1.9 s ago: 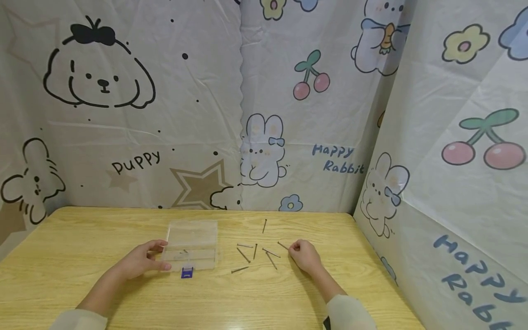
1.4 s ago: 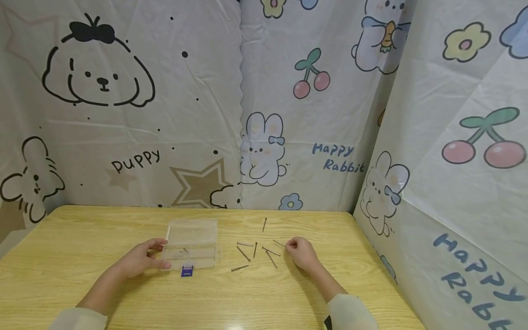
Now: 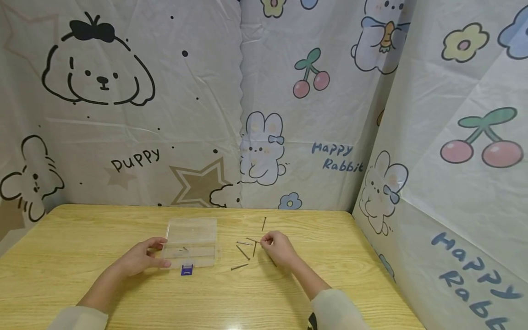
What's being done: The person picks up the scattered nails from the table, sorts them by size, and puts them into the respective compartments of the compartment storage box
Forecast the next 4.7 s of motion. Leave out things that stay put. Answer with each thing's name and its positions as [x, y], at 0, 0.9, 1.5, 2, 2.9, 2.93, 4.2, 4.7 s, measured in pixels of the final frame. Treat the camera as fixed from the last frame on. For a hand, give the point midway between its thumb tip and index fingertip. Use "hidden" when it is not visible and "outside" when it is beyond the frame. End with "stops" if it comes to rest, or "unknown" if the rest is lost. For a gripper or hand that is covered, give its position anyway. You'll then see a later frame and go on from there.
long metal nail: [253, 240] [235, 243] [220, 244] [206, 245] [198, 246] [198, 246] [203, 248] [204, 248]
right hand: [261, 240] [243, 243] [229, 243] [217, 243] [209, 245] [209, 245] [209, 243] [228, 241]

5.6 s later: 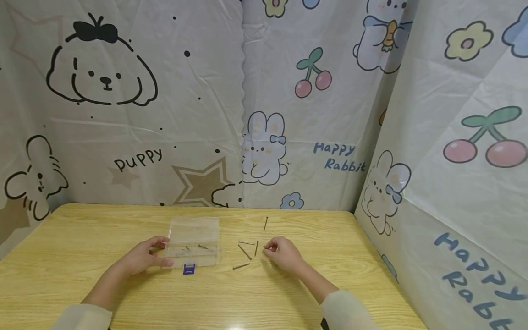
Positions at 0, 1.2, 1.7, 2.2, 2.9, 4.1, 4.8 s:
long metal nail: [241, 266] [241, 266] [241, 266] [240, 267] [240, 266] [232, 251] [220, 246]
right hand: [264, 248] [262, 255] [251, 257] [247, 259] [249, 263] [241, 251] [229, 246]

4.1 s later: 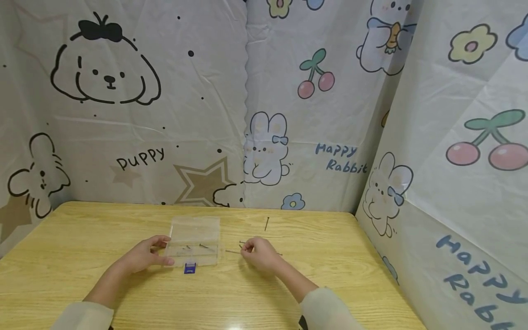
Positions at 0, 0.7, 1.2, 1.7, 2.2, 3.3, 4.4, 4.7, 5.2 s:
long metal nail: [233, 251] [222, 246] [215, 244] [208, 244] [206, 244] [207, 247] hidden hidden hidden
right hand: [242, 250] [231, 245] [225, 244] [218, 244] [216, 244] [215, 244] [249, 236] [254, 237] [257, 239]

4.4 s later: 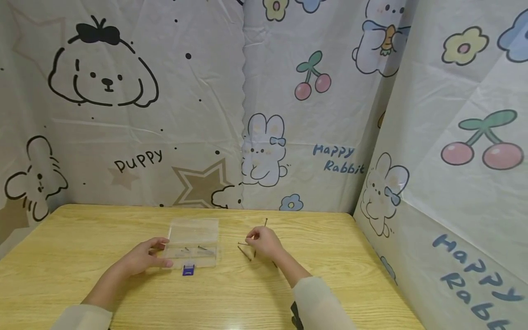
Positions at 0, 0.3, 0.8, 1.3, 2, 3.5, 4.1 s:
long metal nail: [244, 244] [244, 244] [244, 244] [244, 244] [245, 244] [244, 238] [235, 238]

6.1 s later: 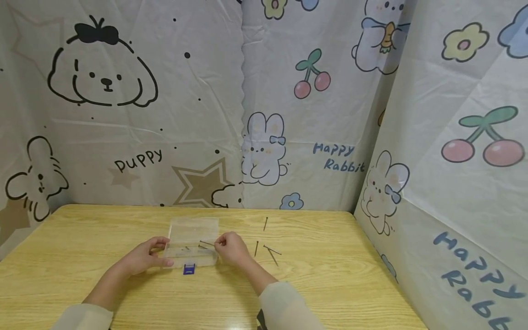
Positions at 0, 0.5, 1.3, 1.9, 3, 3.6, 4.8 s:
right hand: [218, 243] [217, 244] [218, 242] [244, 236] [256, 240] stops

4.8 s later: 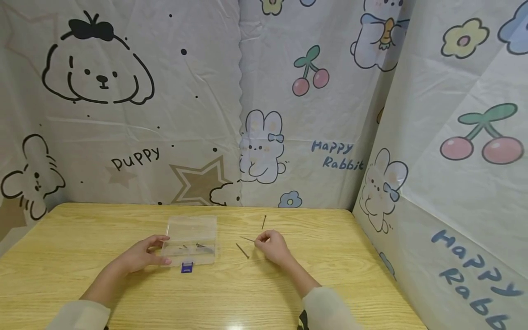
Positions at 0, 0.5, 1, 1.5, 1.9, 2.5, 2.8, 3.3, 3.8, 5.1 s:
long metal nail: [248, 239] [230, 240] [215, 242] [207, 242] [203, 243] [203, 243] [203, 245] hidden hidden hidden
right hand: [256, 240] [240, 242] [225, 243] [218, 244] [214, 245] [213, 244] [212, 243] [231, 232] [257, 224] [262, 226]

